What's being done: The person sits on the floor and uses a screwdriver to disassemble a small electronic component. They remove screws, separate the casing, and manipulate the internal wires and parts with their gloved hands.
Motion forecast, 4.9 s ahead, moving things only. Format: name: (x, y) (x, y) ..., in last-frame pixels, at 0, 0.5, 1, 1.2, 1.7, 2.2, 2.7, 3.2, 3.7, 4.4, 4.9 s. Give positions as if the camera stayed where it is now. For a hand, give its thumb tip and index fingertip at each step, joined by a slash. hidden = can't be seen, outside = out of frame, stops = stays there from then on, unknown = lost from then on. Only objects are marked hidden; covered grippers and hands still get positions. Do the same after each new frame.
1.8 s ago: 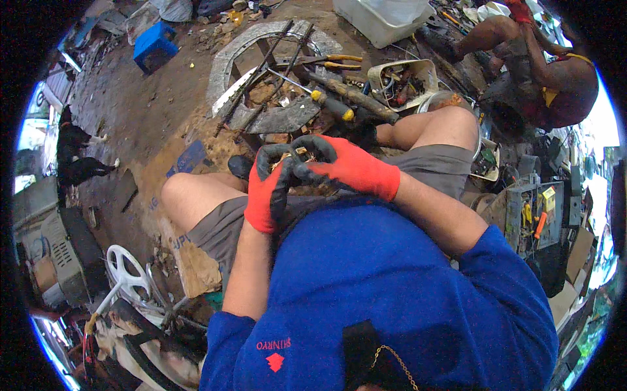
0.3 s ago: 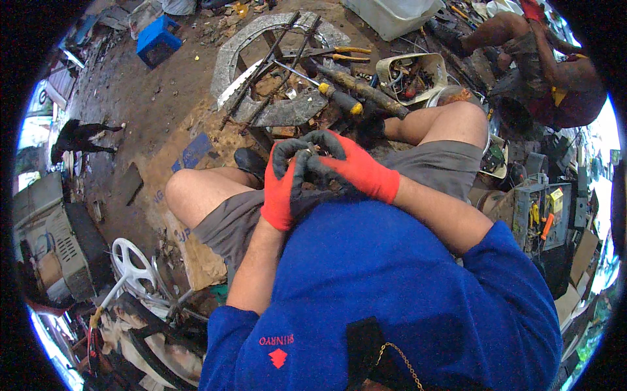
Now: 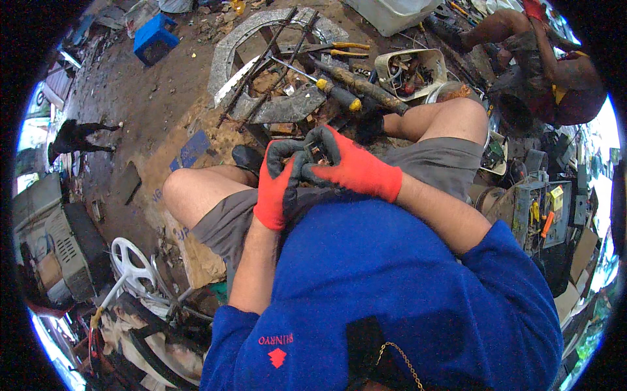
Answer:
small copper coil with green tape: (312, 154) (316, 150) (309, 151) (311, 153) (303, 154) (297, 156) (297, 150) (293, 154) (311, 141) (305, 143) (280, 138)
grey metal transformer core: hidden hidden (321, 148) (318, 152) (320, 149) (322, 147) (338, 140) (481, 48) hidden hidden hidden
white plastic bobbin: hidden hidden hidden hidden hidden hidden (292, 145) (289, 149) (304, 137) (302, 146) (294, 134)
left hand: (306, 159)/(305, 148) (306, 154)/(307, 146) (312, 156)/(309, 145) (309, 157)/(308, 145) (309, 157)/(307, 147) (306, 151)/(305, 143) (272, 137)/(290, 131) (265, 143)/(285, 135) (282, 132)/(296, 121) (280, 143)/(292, 126) (279, 146)/(290, 130)
right hand: (314, 169)/(307, 143) (315, 164)/(309, 142) (318, 162)/(311, 142) (318, 169)/(310, 143) (317, 167)/(309, 142) (318, 157)/(311, 136) (338, 130)/(315, 127) (485, 40)/(469, 31) (458, 40)/(447, 31) (323, 164)/(318, 139) (317, 149)/(317, 133)

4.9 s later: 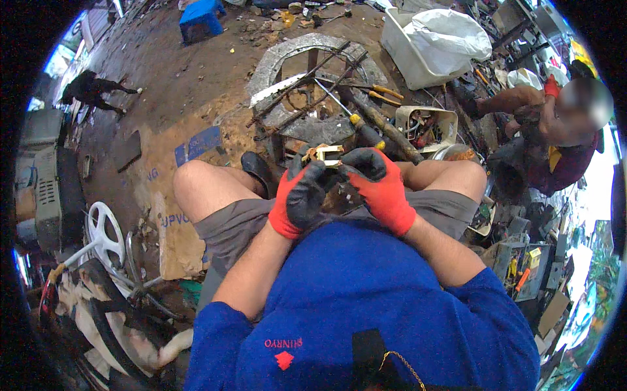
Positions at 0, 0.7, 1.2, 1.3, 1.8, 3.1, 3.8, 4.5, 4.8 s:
small copper coil with green tape: (315, 155) (335, 164) (338, 170) (338, 169) (351, 159) (345, 151) (324, 161) (318, 176) (313, 170)
yellow U-shaped plastic piece: hidden hidden (328, 173) (329, 172) (337, 167) (298, 125) stops
white plastic bobbin: (329, 155) (337, 166) (344, 162) (345, 162) (352, 158) (355, 154) (332, 162) (326, 178) (329, 176)
left hand: (314, 162)/(326, 151) (333, 171)/(334, 155) (339, 181)/(336, 158) (339, 181)/(336, 156) (331, 174)/(334, 156) (286, 128)/(275, 109) (333, 166)/(338, 164) (327, 180)/(328, 175) (321, 171)/(331, 173)
right hand: (345, 175)/(349, 161) (350, 173)/(343, 154) (353, 176)/(349, 167) (354, 173)/(349, 166) (368, 155)/(355, 153) (370, 153)/(363, 148) (348, 168)/(342, 166) (343, 183)/(341, 178) (342, 182)/(334, 180)

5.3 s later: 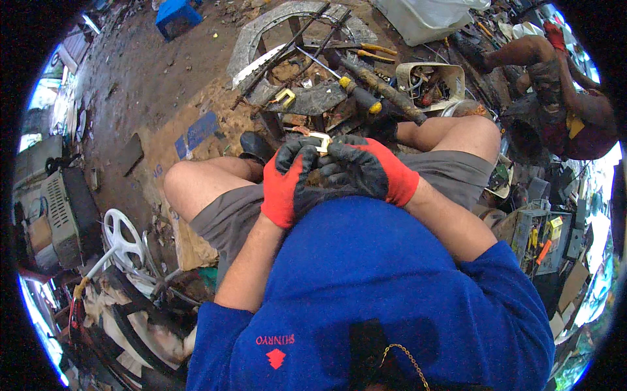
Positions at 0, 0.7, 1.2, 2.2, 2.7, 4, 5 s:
small copper coil with green tape: (306, 133) (305, 135) (316, 133) (336, 131) (340, 129) (312, 158) (317, 155)
white plastic bobbin: (320, 142) (317, 143) (276, 141) (300, 144) (298, 161) hidden hidden
left hand: (308, 152)/(312, 144) (311, 151)/(312, 147) (286, 150)/(284, 141) (294, 146)/(296, 135) (289, 157)/(290, 150) (316, 165)/(311, 145) (326, 169)/(319, 146)
right hand: (338, 147)/(324, 154) (329, 155)/(320, 154) (353, 154)/(342, 145) (349, 144)/(343, 145) (353, 139)/(351, 142) (331, 170)/(314, 160) (340, 169)/(328, 157)

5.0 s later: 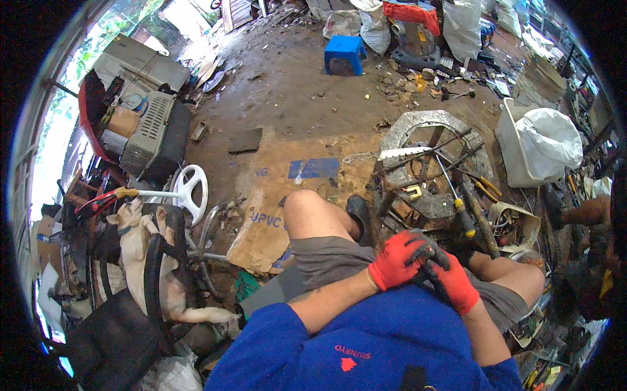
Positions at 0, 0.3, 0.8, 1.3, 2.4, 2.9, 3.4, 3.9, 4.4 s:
small copper coil with green tape: (420, 247) (420, 247) (425, 239) (423, 228) (424, 235) (424, 235) (425, 231) stops
left hand: (422, 260)/(427, 242) (420, 241)/(420, 234) (419, 238)/(422, 230) (424, 237)/(428, 232) (418, 226)/(430, 222) (421, 228)/(434, 230) (427, 239)/(437, 236) stops
right hand: (430, 266)/(425, 253) (428, 266)/(427, 248) (429, 255)/(422, 251) (430, 253)/(434, 238) (435, 255)/(443, 239) (431, 258)/(436, 238) (431, 259)/(438, 244) (437, 255)/(442, 245) (445, 249)/(445, 242)

